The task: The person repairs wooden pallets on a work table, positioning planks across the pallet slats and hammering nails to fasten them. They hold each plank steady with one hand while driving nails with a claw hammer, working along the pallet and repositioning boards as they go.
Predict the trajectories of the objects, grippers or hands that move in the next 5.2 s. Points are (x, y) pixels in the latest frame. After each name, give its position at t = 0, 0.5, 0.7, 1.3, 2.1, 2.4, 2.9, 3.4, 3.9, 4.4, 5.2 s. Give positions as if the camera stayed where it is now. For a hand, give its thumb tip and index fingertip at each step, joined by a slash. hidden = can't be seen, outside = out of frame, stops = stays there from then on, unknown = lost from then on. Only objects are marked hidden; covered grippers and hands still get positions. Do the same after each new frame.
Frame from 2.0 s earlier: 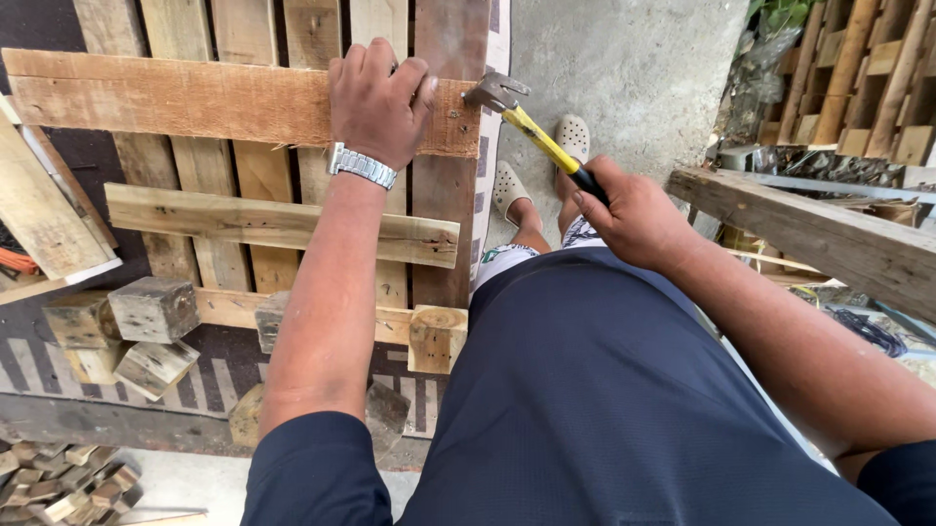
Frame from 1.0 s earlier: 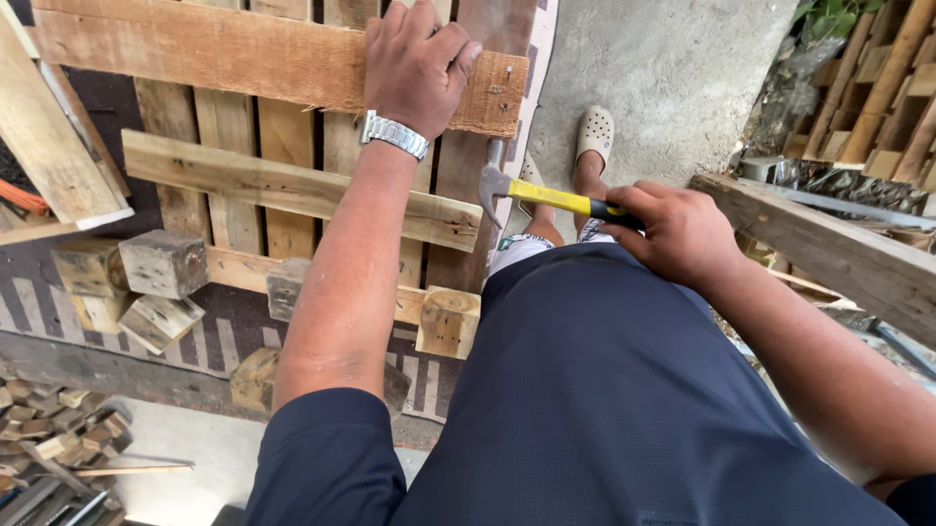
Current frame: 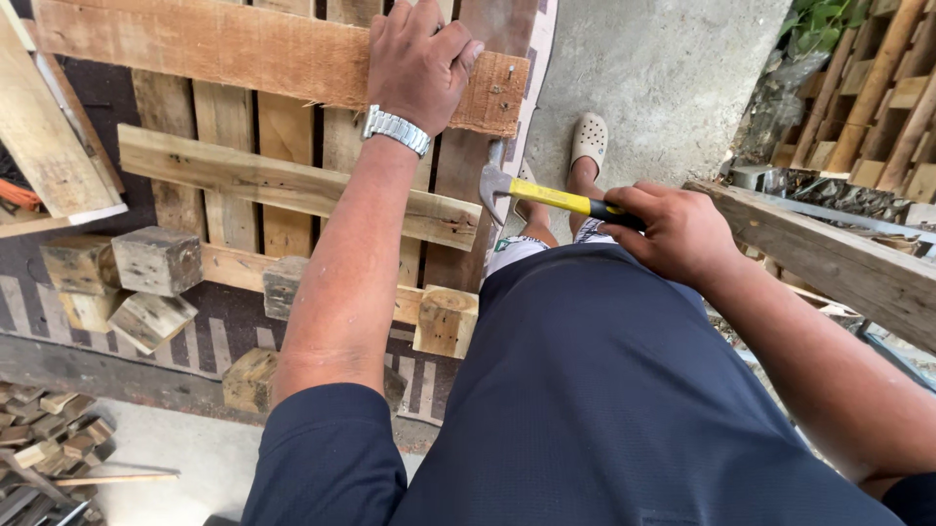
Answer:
claw hammer with yellow and black handle: (553, 196) (565, 207) (596, 188) (686, 93) (678, 36) (594, 104) (622, 72) (811, 106) (617, 119) (576, 9) outside
bunch of dark nails: hidden hidden hidden hidden hidden hidden hidden hidden hidden (442, 172) (487, 186)
left hand: (480, 43)/(460, 48) (481, 43)/(459, 51) (482, 45)/(460, 54) (482, 42)/(463, 46) (484, 42)/(468, 44) (483, 43)/(466, 47) (477, 48)/(461, 47) (474, 41)/(460, 44) (379, 54)/(381, 42) (420, 158)/(434, 140) (456, 180)/(454, 167)
right hand: (604, 231)/(607, 204) (618, 242)/(617, 215) (632, 236)/(630, 218) (672, 182)/(682, 171) (676, 159)/(684, 161) (627, 172)/(646, 168) (639, 153)/(658, 141) (648, 150)/(665, 142) (636, 189)/(647, 196) (628, 70)/(642, 74) outside

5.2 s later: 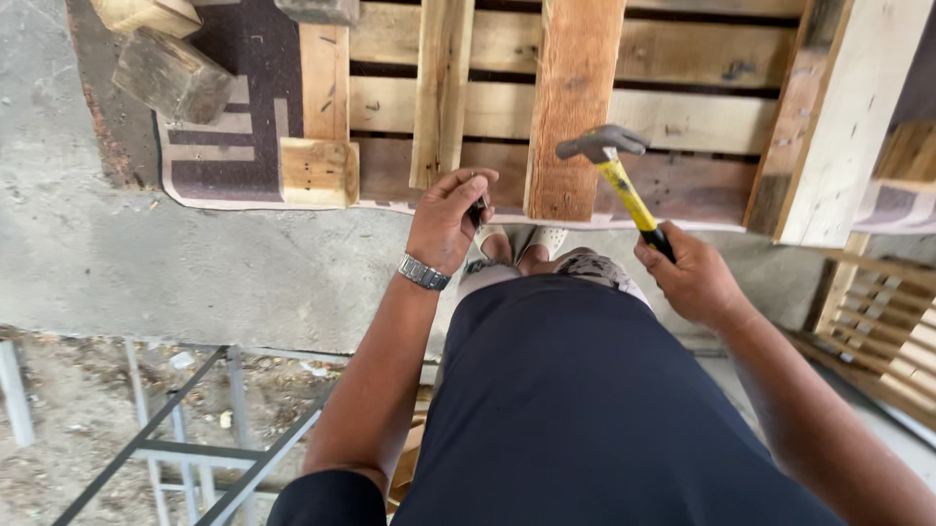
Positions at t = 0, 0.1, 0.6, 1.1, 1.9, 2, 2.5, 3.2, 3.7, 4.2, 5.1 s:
claw hammer with yellow and black handle: (623, 188) (622, 183) (632, 157) (636, 142) (684, 159) (681, 162) (664, 159) outside outside (631, 163) (627, 152)
bunch of dark nails: (477, 210) (473, 212) (511, 229) (518, 193) hidden hidden hidden hidden hidden hidden (486, 275)
left hand: (479, 181)/(489, 176) (477, 182)/(486, 176) (510, 205)/(520, 186) (537, 182)/(535, 173) (560, 178)/(557, 169) (560, 177)/(556, 167) (525, 188)/(517, 162) (521, 184)/(522, 158) (519, 186)/(524, 162) (477, 223)/(486, 208) (486, 270)/(473, 263)
right hand: (639, 247)/(646, 255) (640, 243)/(649, 248) (671, 208)/(678, 208) (686, 186)/(688, 185) (724, 193)/(726, 172) (714, 191)/(720, 172) (704, 182)/(710, 169) (822, 161)/(805, 151) (803, 169)/(776, 172) (703, 166)/(709, 145) (686, 172)/(688, 143)

